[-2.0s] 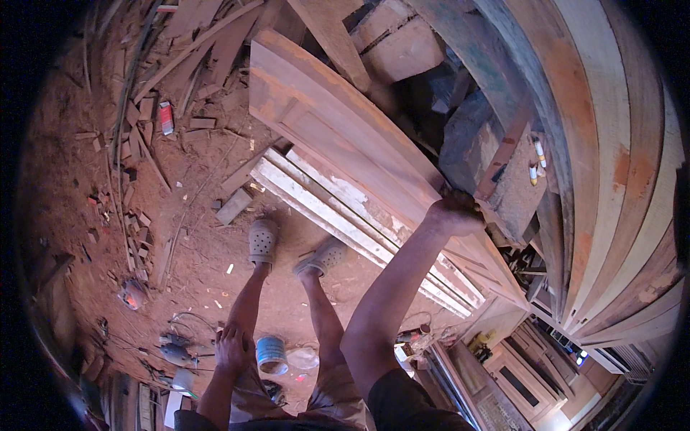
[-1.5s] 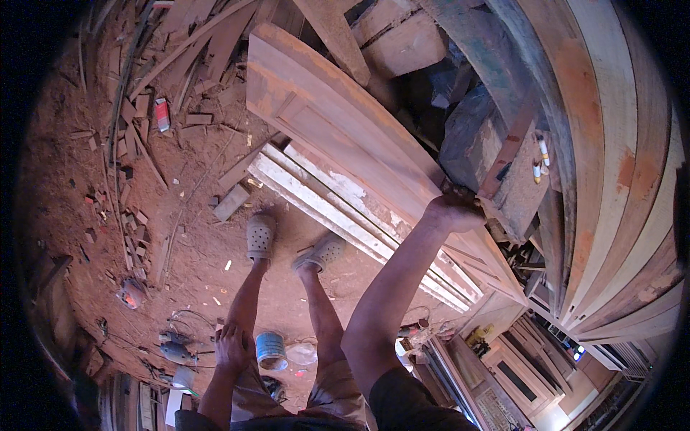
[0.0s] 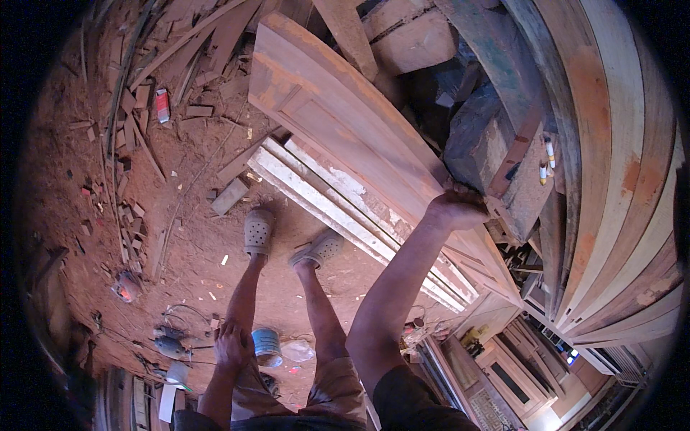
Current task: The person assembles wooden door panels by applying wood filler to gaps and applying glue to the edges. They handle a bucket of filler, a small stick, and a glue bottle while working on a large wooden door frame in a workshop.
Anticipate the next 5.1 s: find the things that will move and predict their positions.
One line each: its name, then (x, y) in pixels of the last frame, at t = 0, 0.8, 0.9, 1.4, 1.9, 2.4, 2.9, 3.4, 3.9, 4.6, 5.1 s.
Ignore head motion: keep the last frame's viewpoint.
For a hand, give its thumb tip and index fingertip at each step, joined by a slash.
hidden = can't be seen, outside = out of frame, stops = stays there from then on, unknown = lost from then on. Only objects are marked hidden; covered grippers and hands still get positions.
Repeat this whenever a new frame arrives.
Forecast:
long wooden door panel with filler patches: (369, 153) (369, 153) (369, 153) (369, 153) (369, 153) (369, 153) (454, 232) (464, 225) (485, 240) (517, 264) (547, 282)
left hand: (249, 341)/(240, 328) (261, 330)/(250, 320) (268, 335)/(256, 326) (274, 336)/(267, 326) (264, 319)/(252, 293) (343, 219)/(363, 181) (337, 119)/(350, 79) (377, 141)/(375, 108) (374, 151)/(368, 114) (356, 160)/(351, 124) (350, 165)/(346, 134)
right hand: (497, 208)/(483, 192) (491, 293)/(485, 305) (496, 314)/(490, 325) (607, 366)/(595, 375) (568, 384)/(555, 393) outside (432, 347)/(423, 355) (436, 299)/(426, 307) (449, 230)/(444, 233) (454, 215)/(449, 215) (453, 215)/(447, 215)

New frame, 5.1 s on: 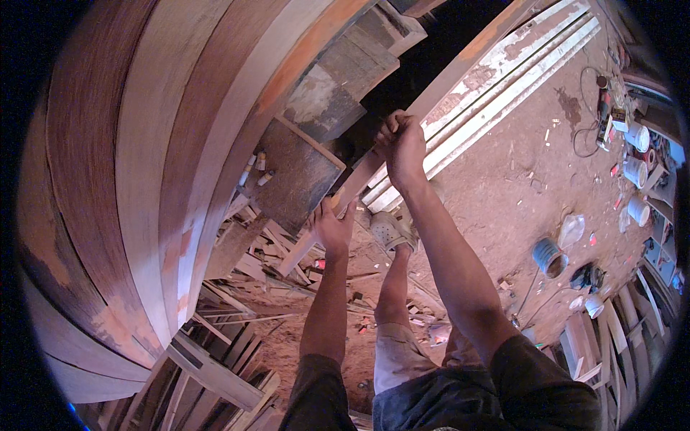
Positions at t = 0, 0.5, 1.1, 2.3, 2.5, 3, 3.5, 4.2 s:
long wooden door panel with filler patches: (426, 99) (414, 109) (381, 145) hidden hidden hidden hidden hidden
left hand: (355, 200)/(332, 203) (356, 199)/(331, 200) (356, 200)/(331, 200) (357, 263)/(324, 245) (349, 313)/(329, 304) (344, 340)/(344, 335) (321, 330)/(328, 326) (354, 335)/(362, 328)
right hand: (402, 117)/(396, 132) (394, 120)/(385, 141) (395, 126)/(388, 144) (580, 228)/(571, 257) unknown

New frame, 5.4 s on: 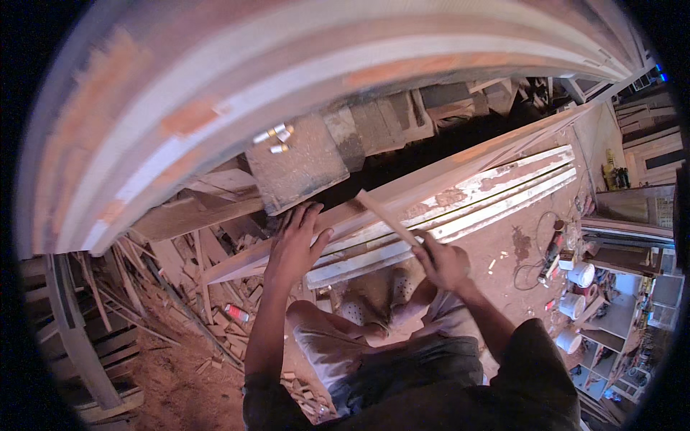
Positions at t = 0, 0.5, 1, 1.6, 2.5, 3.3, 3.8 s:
long wooden door panel with filler patches: (404, 196) (369, 220) (376, 229) (371, 233) (366, 233) (370, 230) (371, 228)
small flat wooden stick: (395, 224) (371, 196) (377, 200) (370, 195) (369, 199) (372, 193) (377, 189)
left hand: (331, 230)/(318, 205) (343, 218)/(320, 206) stops
right hand: (419, 250)/(420, 234) (401, 205)/(383, 191) (396, 204)/(379, 189) (393, 207)/(375, 191) (394, 210)/(375, 192) (396, 209)/(378, 190) (401, 206)/(384, 187)

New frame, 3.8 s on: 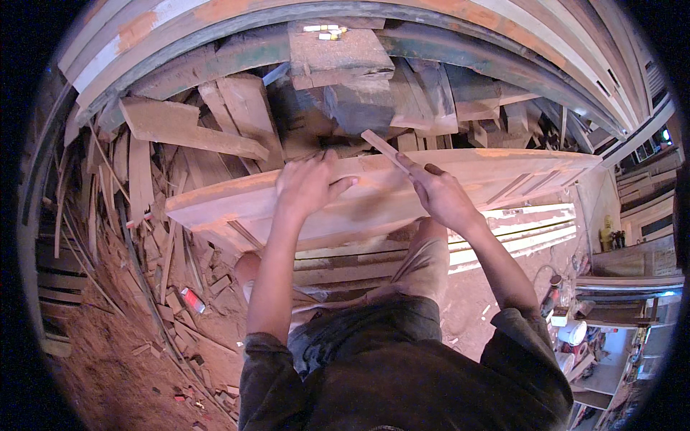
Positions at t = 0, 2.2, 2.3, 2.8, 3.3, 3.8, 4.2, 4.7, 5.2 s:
long wooden door panel with filler patches: (383, 197) (383, 199) (383, 200) (377, 201) (372, 203) (373, 201) (367, 207) (368, 203) (370, 201)
small flat wooden stick: (397, 157) (403, 162) (403, 162) (393, 167) (380, 166) (393, 164) (383, 165) (384, 167) (402, 165)
right hand: (418, 184)/(404, 157) (417, 187)/(408, 159) (416, 187)/(407, 159) (407, 192)/(399, 163) (396, 192)/(391, 164) (404, 188)/(400, 164) (395, 193)/(391, 161) (396, 199)/(389, 162) (414, 197)/(405, 165)

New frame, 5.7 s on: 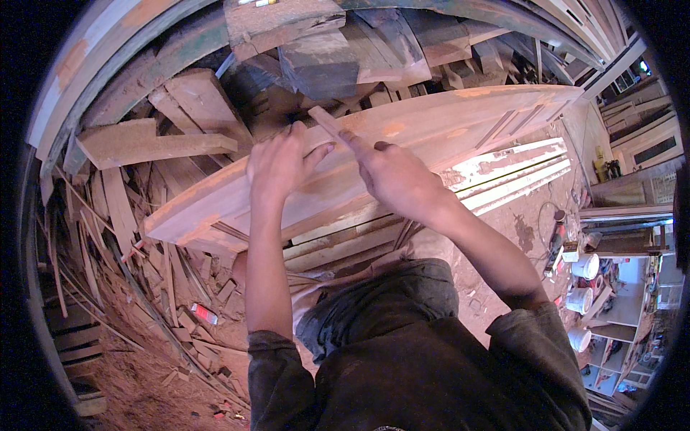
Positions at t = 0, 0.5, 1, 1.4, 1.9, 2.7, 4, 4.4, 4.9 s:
long wooden door panel with filler patches: (347, 172) (348, 167) (350, 163) (354, 161) (368, 154) (359, 155) (325, 176) (340, 172) (354, 158)
small flat wooden stick: (343, 137) (352, 129) (366, 122) (399, 111) (428, 128) (388, 127) (364, 122) (296, 140) (275, 174)
left hand: (328, 148)/(296, 137) (328, 149)/(294, 139) (330, 148)/(294, 141) (332, 141)/(310, 126) (343, 128)/(345, 121) (278, 128)/(262, 127) (301, 120)/(286, 135) (257, 111)/(269, 124) (206, 125)/(250, 135)
right hand: (368, 165)/(351, 132) (366, 157)/(353, 126) (386, 147)/(372, 118) (416, 135)/(409, 111) (442, 148)/(440, 127) (406, 155)/(394, 125) (385, 140)/(368, 115) (319, 167)/(320, 150) (234, 393)/(196, 356)

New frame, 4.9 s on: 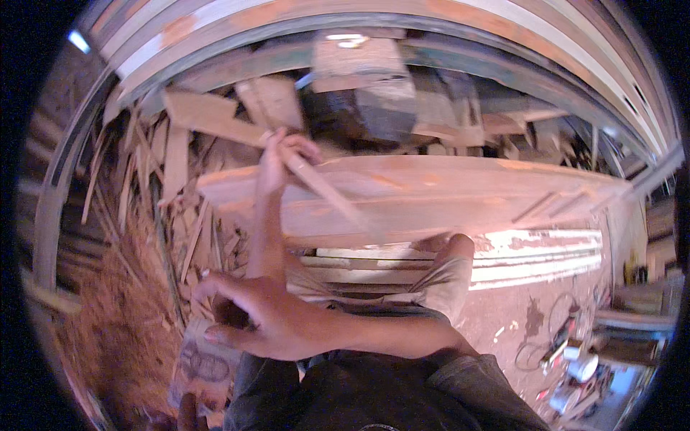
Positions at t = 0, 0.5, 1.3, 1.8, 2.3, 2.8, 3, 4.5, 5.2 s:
long wooden door panel with filler patches: (394, 199) (416, 193) (423, 196) (422, 198) (426, 200) (406, 191) (408, 195) (412, 188) (402, 201)
small flat wooden stick: (323, 189) (310, 192) (295, 196) (301, 189) (296, 196) (298, 188) (298, 189) (379, 205) (411, 154)
paper banknote: (205, 366) (462, 286) (450, 333) hidden hidden hidden hidden hidden hidden
left hand: (281, 127)/(314, 149) (285, 130)/(308, 151) (270, 125)/(290, 149) (273, 128)/(293, 146) (265, 126)/(281, 147) (270, 131)/(289, 153) (270, 131)/(287, 154) (341, 145)/(375, 177) (372, 146)/(371, 133)
right hand: (217, 334)/(203, 294) (473, 295)/(470, 290) (448, 340)/(452, 331) (429, 365)/(429, 349) (428, 368)/(430, 355) (434, 338)/(439, 333) (436, 336)/(432, 336) (415, 260)/(428, 231) (447, 176)/(446, 162)

